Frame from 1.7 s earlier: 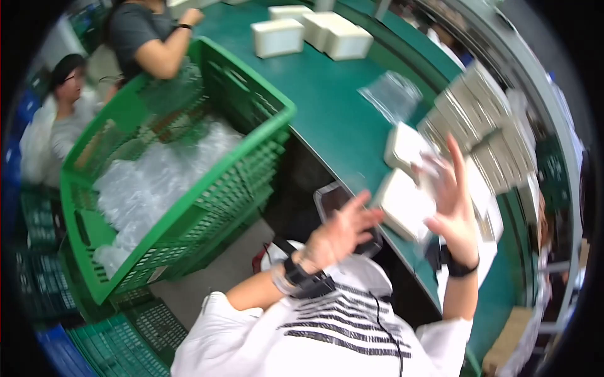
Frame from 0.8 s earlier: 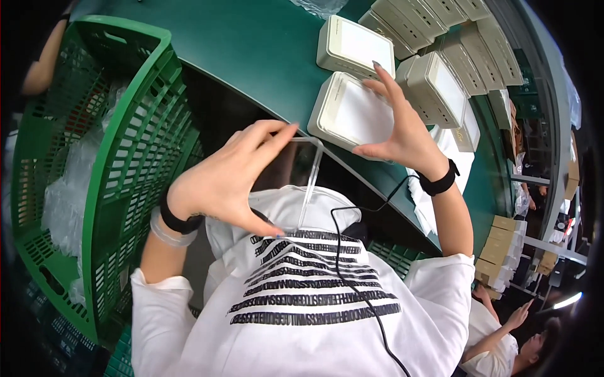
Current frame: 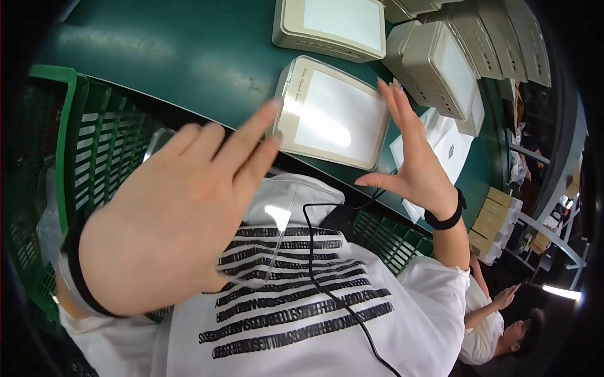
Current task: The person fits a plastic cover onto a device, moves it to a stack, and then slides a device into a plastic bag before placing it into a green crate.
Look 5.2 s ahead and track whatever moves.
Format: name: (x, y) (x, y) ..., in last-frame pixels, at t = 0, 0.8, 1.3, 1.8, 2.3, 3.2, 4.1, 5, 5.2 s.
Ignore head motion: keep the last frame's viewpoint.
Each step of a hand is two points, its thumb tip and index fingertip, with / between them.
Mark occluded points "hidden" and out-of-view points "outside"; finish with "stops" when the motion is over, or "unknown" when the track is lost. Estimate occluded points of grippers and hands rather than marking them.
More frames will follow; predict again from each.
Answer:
cream speaker with white panel: (330, 113) (330, 113) (330, 113) (332, 118) (437, 114) (473, 67) stops
cream speaker with white panel: (330, 26) (330, 26) (330, 26) (330, 26) (330, 26) (333, 21) (357, 37) (297, 87) (297, 85)
clear plastic cover: (332, 110) (333, 103) (333, 104) (334, 115) (445, 112) (487, 68) stops
clear plastic cover: (231, 207) (175, 97) (175, 127) (193, 160) (203, 252) hidden (334, 20) (289, 69) (290, 69)
left hand: (215, 248)/(260, 144) (211, 124)/(226, 114) (195, 173)/(246, 133) (183, 211)/(246, 142) (184, 326)/(273, 164) (335, 57)/outside (312, 88)/outside (358, 95)/(307, 27) (372, 90)/(320, 34)
right hand: (361, 183)/(391, 84) (369, 177)/(379, 95) (364, 179)/(376, 90) (353, 171)/(364, 88) (429, 174)/(479, 107) (426, 141)/(452, 98) (389, 148)/(402, 104) (374, 72)/(338, 62) (375, 68)/(341, 59)

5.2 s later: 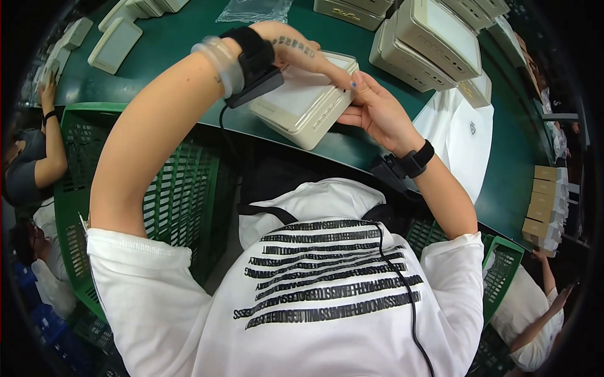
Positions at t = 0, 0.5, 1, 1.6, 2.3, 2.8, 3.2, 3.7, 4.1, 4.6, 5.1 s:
cream speaker with white panel: (306, 100) (324, 99) (333, 95) (326, 105) (326, 105) (326, 105) (328, 110) (319, 113) (432, 33) (460, 30) (460, 30)
clear plastic cover: (298, 90) (316, 77) (279, 75) (267, 44) (331, 102) (328, 101) (327, 106) (321, 107) (445, 31) (468, 21) (468, 21)
left hand: (355, 85)/(317, 59) (367, 66)/(328, 65) (292, 26)/(265, 44) outside/(238, 24) (302, 159)/(247, 93) (306, 153)/(275, 84) (304, 161)/(274, 91) (301, 165)/(269, 88) (380, 63)/outside (338, 36)/(331, 4) (140, 91)/(123, 81)
right hand: (359, 70)/(338, 73) (376, 68)/(345, 72) (374, 65)/(340, 67) (380, 132)/(386, 105) (367, 87)/(363, 69) (374, 111)/(356, 43) (381, 132)/(342, 60) (351, 120)/(330, 62) (468, 95)/(490, 16) (539, 160)/(531, 92) (319, 71)/(303, 37)

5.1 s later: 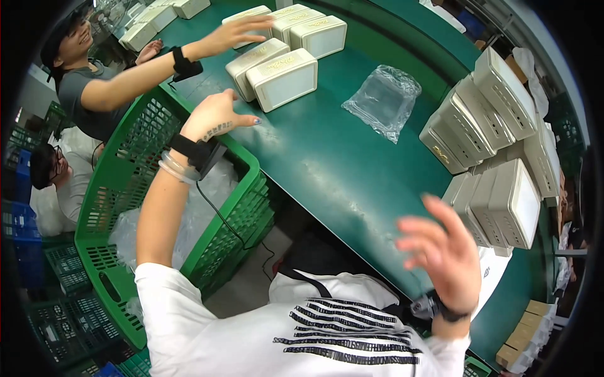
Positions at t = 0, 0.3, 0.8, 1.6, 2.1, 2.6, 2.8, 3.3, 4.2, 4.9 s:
cream speaker with white panel: (285, 81) (285, 81) (294, 141) (391, 253) (397, 251) stops
cream speaker with white panel: (255, 64) (262, 59) (262, 68) (419, 188) (414, 189) stops
clear plastic bag: (382, 101) (382, 101) (382, 101) (382, 101) (388, 99) (368, 78) (359, 59) (473, 212) (433, 235) (252, 114)
clear plastic cover: hidden hidden hidden (394, 101) (390, 101) (369, 80) (358, 61) (475, 234) (505, 270) (457, 226)
clear plastic cover: hidden hidden hidden (394, 101) (390, 101) (369, 80) (358, 61) (475, 235) (507, 273) (456, 225)
left hand: (248, 126)/(233, 101) (249, 100)/(237, 60) (247, 80)/(239, 62) (411, 156)/(396, 164) (386, 125)/(361, 85) (358, 87)/(338, 73) (319, 52)/(339, 67) (388, 167)/(446, 238) (389, 261)/(414, 240) (196, 101)/(193, 106)
right hand: (429, 256)/(423, 200) (317, 83)/(332, 54) (314, 154)/(330, 128) (411, 249)/(407, 238) (413, 264)/(429, 245) (425, 267)/(444, 247) (432, 271)/(454, 249) (514, 279)/(510, 147) (394, 319)/(464, 191) (492, 249)/(495, 219)

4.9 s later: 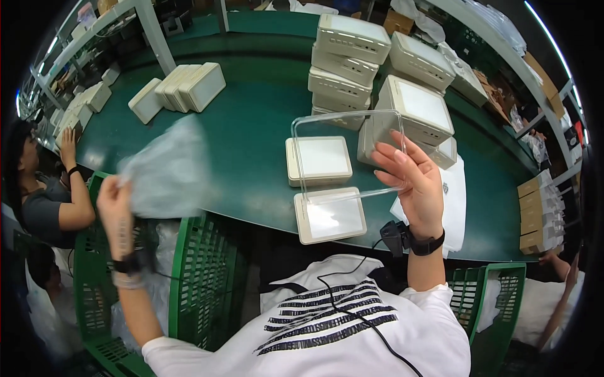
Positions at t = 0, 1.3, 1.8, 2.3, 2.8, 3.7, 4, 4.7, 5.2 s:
clear plastic cover: (348, 157) (271, 205) (330, 214) stops
clear plastic cover: (348, 157) (261, 202) (257, 273) (265, 258) (261, 250) (261, 235) (304, 162) (299, 142) (312, 204)
left hand: (125, 180)/(125, 185) (301, 265)/(248, 157) (241, 308)/(269, 246) (248, 280)/(281, 248) (245, 275)/(287, 229) (230, 273)/(270, 184) (282, 203)/(299, 114) (321, 190)/(304, 103) (295, 274)/(330, 137)
right hand: (398, 154)/(390, 132) (303, 268)/(291, 185) (358, 245)/(343, 187) (362, 246)/(342, 183) (365, 248)/(347, 178) (390, 198)/(395, 172) (368, 188)/(372, 149) (367, 164)/(342, 152) (384, 185)/(320, 225)

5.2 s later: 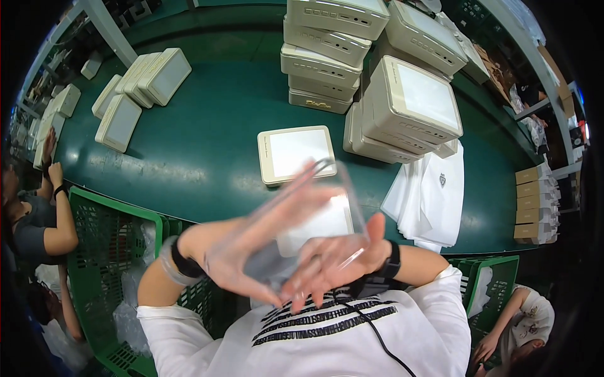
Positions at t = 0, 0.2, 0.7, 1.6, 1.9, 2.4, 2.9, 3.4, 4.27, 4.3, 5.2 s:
cream speaker with white panel: (296, 155) (296, 155) (296, 155) (293, 156) (295, 105) (305, 137) stops
clear plastic cover: (288, 231) (301, 165) (298, 154) (293, 151) (292, 96) (309, 124) (309, 124) (309, 124) hidden hidden hidden
left hand: (271, 313)/(306, 156) (231, 204)/(224, 129) (270, 189)/(263, 124) (270, 185)/(264, 121) (253, 172)/(236, 58) (274, 147)/(266, 99) (258, 196)/(250, 177) (243, 168)/(248, 158) (266, 217)/(258, 197) (266, 223)/(260, 205) (295, 236)/(293, 231)
right hand: (376, 209)/(296, 262) (333, 212)/(323, 141) (320, 181)/(310, 119) (320, 184)/(302, 124) (362, 188)/(399, 101) (362, 258)/(360, 230) (367, 201)/(362, 173) (343, 198)/(355, 165) (369, 246)/(375, 223) (373, 254)/(377, 234) (345, 305)/(347, 298)

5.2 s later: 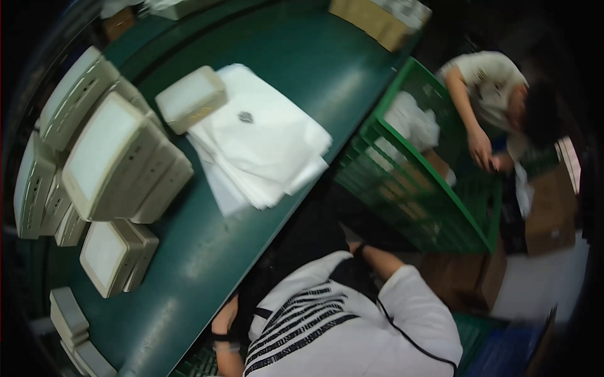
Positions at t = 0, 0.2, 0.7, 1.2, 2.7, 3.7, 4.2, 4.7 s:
cream speaker with white panel: hidden hidden hidden hidden (437, 127) (429, 118) (430, 119) (418, 111)
left hand: (233, 290)/(229, 287) (220, 335)/(223, 332) (212, 309)/(216, 303) (229, 328)/(228, 326) (435, 108)/(427, 96) (430, 127)/(421, 105) (431, 127)/(422, 106) (416, 98)/(397, 97)
right hand: (339, 256)/(334, 250) (326, 254)/(327, 259) (362, 218)/(363, 221) (348, 215)/(348, 213) (443, 146)/(441, 124) (429, 144)/(443, 129) (427, 146)/(439, 131) (432, 146)/(418, 138)

